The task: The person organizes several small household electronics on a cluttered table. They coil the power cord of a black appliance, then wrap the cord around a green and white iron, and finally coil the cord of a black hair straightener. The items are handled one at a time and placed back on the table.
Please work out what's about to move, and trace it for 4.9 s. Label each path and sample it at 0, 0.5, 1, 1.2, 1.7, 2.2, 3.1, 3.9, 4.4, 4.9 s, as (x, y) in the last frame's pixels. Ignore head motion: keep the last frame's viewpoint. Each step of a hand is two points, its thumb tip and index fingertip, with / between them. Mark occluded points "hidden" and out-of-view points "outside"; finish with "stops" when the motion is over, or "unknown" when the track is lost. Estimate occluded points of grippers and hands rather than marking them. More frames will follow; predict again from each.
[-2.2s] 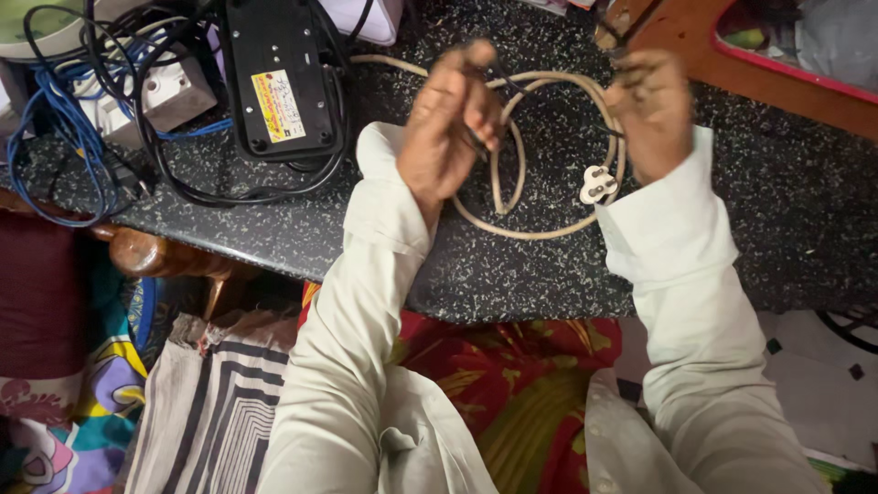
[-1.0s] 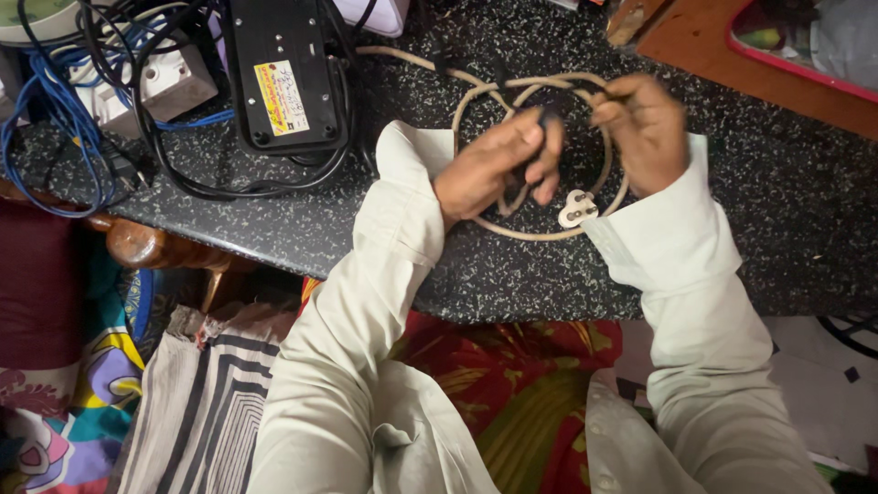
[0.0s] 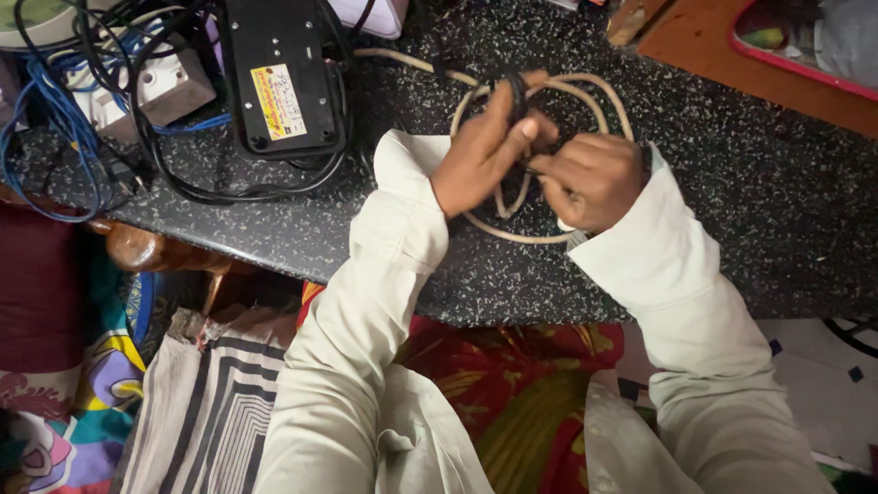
small thin black cable: (517, 110) (554, 183) (539, 138) (538, 138) (561, 126) (554, 132) (775, 141) (803, 187) stops
black sewing machine foot pedal with power cord: (280, 74) (280, 74) (280, 74) (280, 74) (280, 74) (280, 74) (280, 74) (280, 74) (288, 57) (330, 102)
left hand: (530, 127)/(535, 80) (561, 223)/(540, 216) (528, 111)/(539, 136) (530, 112)/(540, 137) (551, 132)/(553, 146) (530, 108)/(535, 130) (498, 95)/(498, 80) (415, 126)/(415, 109) (371, 123)/(247, 61) (264, 131)/(263, 116)
right hand: (552, 172)/(536, 163) (558, 137)/(551, 132) (570, 124)/(589, 95) (581, 128)/(588, 90) (576, 118)/(562, 100) (561, 144)/(583, 96) (808, 135)/(810, 116) (558, 98)/(556, 94) (548, 100)/(547, 91) (548, 102)/(547, 94)

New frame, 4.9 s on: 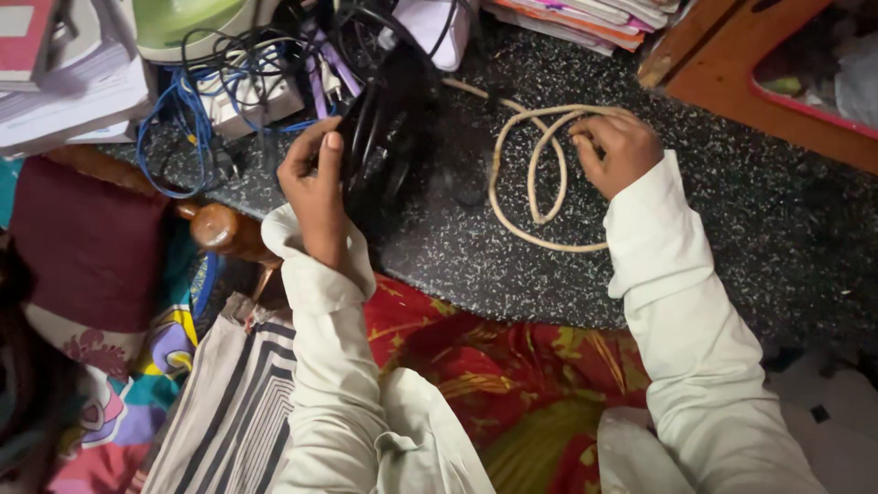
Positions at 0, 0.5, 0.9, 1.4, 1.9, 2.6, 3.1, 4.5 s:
black sewing machine foot pedal with power cord: (388, 117) (524, 131) (631, 142) (633, 119) (606, 136) (791, 62) (781, 67) (590, 58)
left hand: (333, 137)/(334, 127) (419, 194)/(437, 161) (546, 166)/(543, 123) (532, 129)/(507, 93) (321, 62)/(366, 33) (438, 154)/(410, 117) (587, 419)/(625, 397) (542, 115)/(510, 44)
right hand: (580, 138)/(580, 131) (576, 184)/(569, 109) (698, 153)/(650, 92) (708, 150)/(662, 100) (646, 187)/(685, 94) (853, 142)/(836, 74) (862, 138)/(824, 69) (675, 147)/(626, 99)

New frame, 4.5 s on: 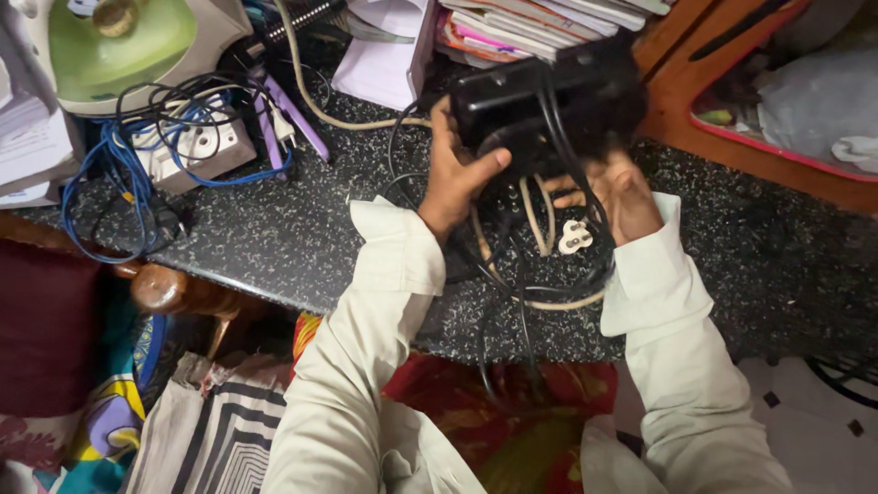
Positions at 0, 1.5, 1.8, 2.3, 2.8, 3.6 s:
black sewing machine foot pedal with power cord: (546, 104) (433, 52) (521, 76) (402, 63) (418, 63) (400, 67)
left hand: (506, 155)/(468, 92) (358, 111)/(416, 81) (404, 109)/(452, 103) (338, 111)/(382, 75) (339, 107)/(393, 73) (335, 107)/(376, 74)
right hand: (629, 179)/(577, 136) (510, 147)/(512, 145) (529, 143)/(538, 112) (508, 193)/(513, 183) (594, 132)/(609, 105) (634, 137)/(635, 145)

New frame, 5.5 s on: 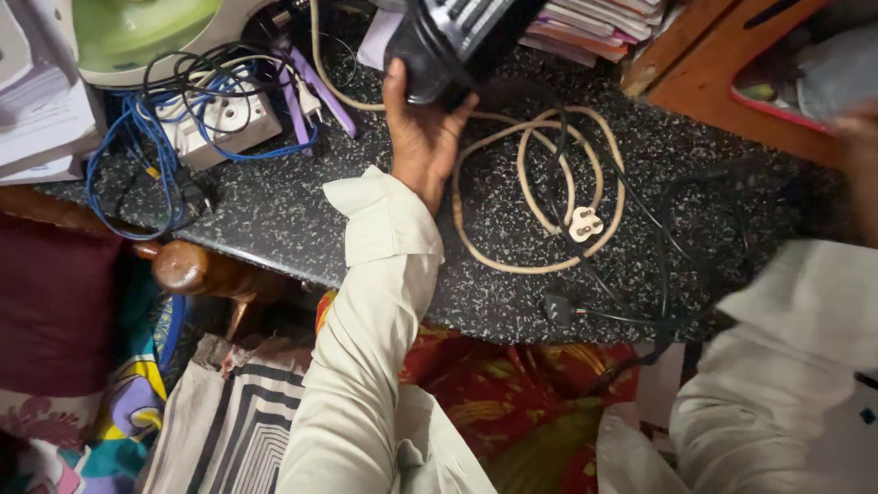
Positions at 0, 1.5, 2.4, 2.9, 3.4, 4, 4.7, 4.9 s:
black sewing machine foot pedal with power cord: (460, 38) (545, 126) (425, 46) (432, 42) (477, 50) (498, 75) (414, 49) (450, 54)
left hand: (393, 69)/(425, 44) (548, 168)/(527, 87) (419, 70)/(345, 51) (383, 73)/(342, 43) (487, 110)/(392, 52) (517, 129)/(453, 70) (430, 68)/(351, 50) (412, 75)/(373, 51)

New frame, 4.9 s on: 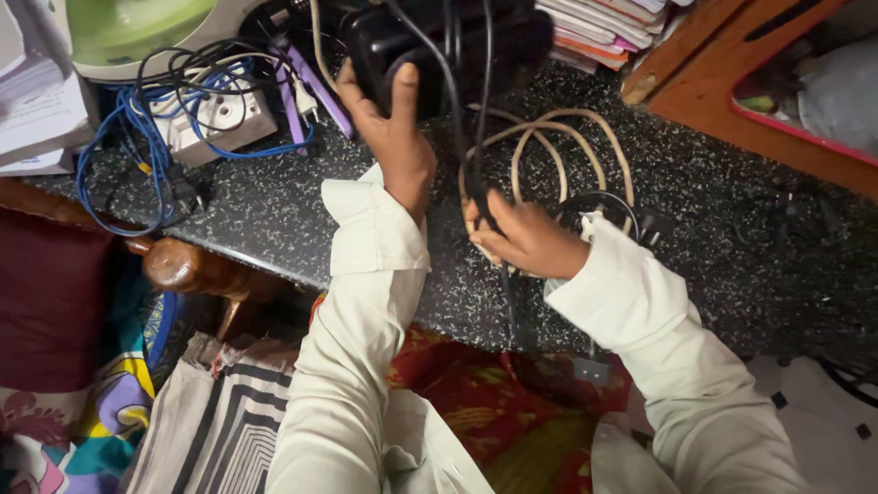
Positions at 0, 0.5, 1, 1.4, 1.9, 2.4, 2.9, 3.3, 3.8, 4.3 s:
black sewing machine foot pedal with power cord: (446, 55) (509, 100) (521, 185) (514, 167) (504, 100) (490, 85) (479, 77) (462, 55) (481, 60) (492, 72)
left hand: (408, 76)/(368, 52) (390, 83)/(450, 70) (435, 114)/(494, 90) (487, 167)/(498, 92) (518, 142)/(465, 66) (484, 138)/(456, 63) (479, 115)/(435, 62) (466, 97)/(402, 55) (484, 114)/(423, 45) (487, 124)/(432, 62)
right hand: (478, 233)/(478, 218) (514, 160)/(521, 122) (663, 98)/(670, 99) (699, 103)/(711, 109) (633, 136)/(649, 133) (522, 191)/(538, 161) (504, 188)/(529, 115) (506, 190)/(517, 138) (566, 181)/(563, 100) (617, 126)/(613, 112)

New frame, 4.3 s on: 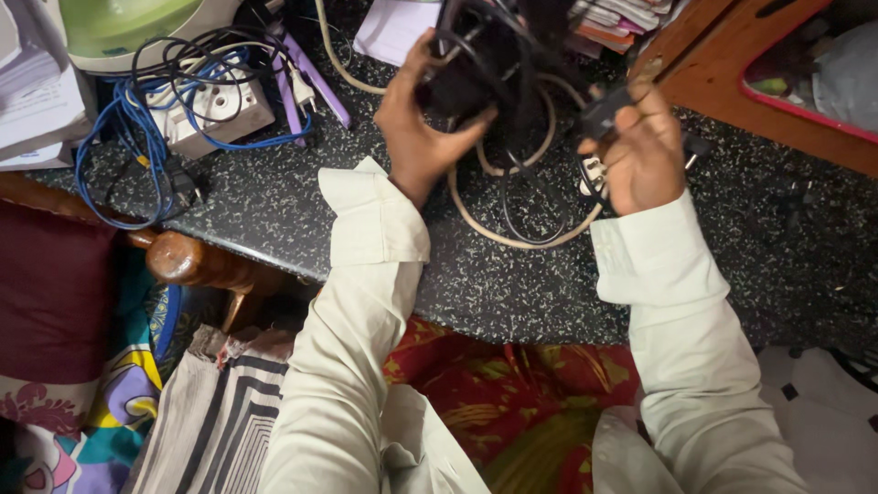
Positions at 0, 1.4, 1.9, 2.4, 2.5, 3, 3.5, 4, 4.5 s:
black sewing machine foot pedal with power cord: (494, 58) (542, 79) (531, 72) (532, 76) (532, 76) (544, 83) (584, 96) (570, 121) (440, 50)
left hand: (489, 113)/(433, 48) (504, 140)/(467, 66) (511, 129)/(462, 57) (515, 135)/(466, 62) (512, 137)/(466, 71) (511, 141)/(470, 72) (517, 158)/(475, 44) (521, 172)/(529, 86) (478, 97)/(363, 16)
right hand: (623, 113)/(619, 99) (623, 137)/(655, 64) (614, 107)/(626, 98) (569, 131)/(570, 120) (571, 128)/(574, 122) (591, 129)/(629, 81) (577, 163)/(592, 110) (555, 188)/(595, 89) (540, 166)/(551, 97)

